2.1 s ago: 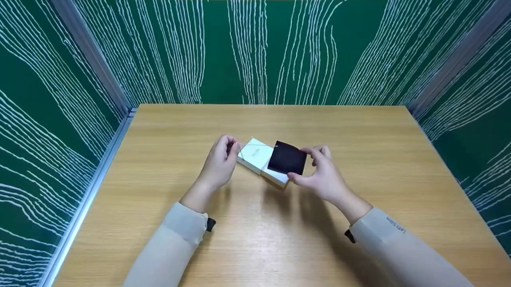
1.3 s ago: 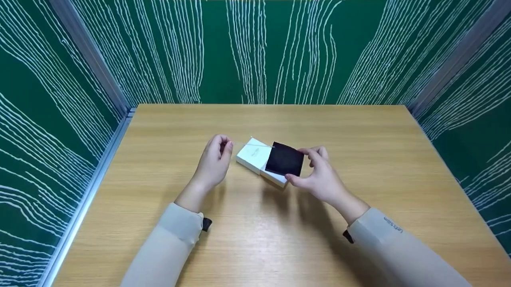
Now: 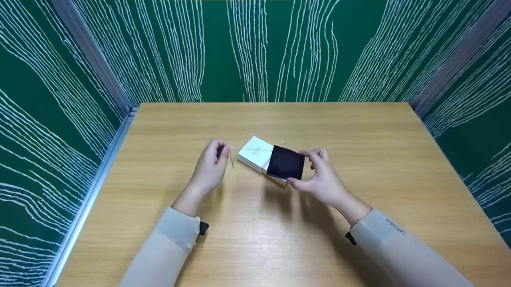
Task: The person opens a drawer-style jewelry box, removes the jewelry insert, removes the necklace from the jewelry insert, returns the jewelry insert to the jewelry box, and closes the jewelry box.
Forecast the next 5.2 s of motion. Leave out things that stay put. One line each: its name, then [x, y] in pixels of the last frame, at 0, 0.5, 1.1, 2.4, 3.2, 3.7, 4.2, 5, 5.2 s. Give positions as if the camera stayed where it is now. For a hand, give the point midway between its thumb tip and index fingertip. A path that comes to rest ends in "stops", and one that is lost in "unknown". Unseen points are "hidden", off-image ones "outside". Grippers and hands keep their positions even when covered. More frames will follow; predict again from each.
black square jewelry insert: [286, 163] [288, 165] [291, 164] [296, 164] [295, 165] [293, 168] stops
thin chain necklace with pendant: [248, 149] [248, 153] [255, 161] [252, 166] [254, 169] [249, 178] [247, 181] stops
left hand: [240, 148] [242, 153] [250, 165] [249, 168] [254, 169] [249, 167] [247, 170] [249, 180] [248, 181]

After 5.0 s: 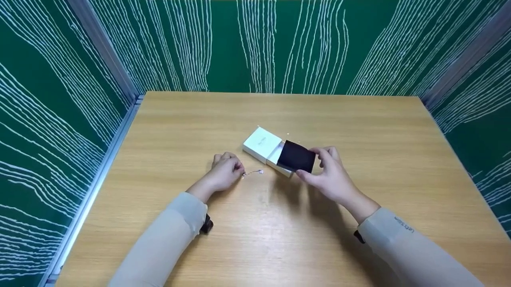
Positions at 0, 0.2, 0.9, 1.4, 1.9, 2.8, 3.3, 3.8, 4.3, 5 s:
black square jewelry insert: [296, 157] [295, 158] [295, 158] [295, 158] [297, 158] [292, 158] [288, 156] stops
left hand: [253, 170] [253, 172] [256, 165] [255, 151] [258, 141] stops
right hand: [312, 160] [311, 160] [310, 160] [311, 159] [313, 158] [308, 158] [303, 157] [304, 153] [303, 155] [302, 157]

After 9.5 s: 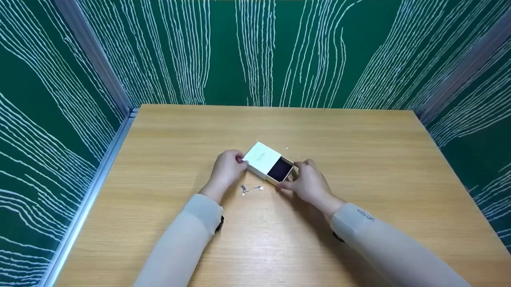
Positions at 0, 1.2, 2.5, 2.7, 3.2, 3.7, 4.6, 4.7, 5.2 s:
right hand: [297, 172] [291, 169] [287, 166] stops

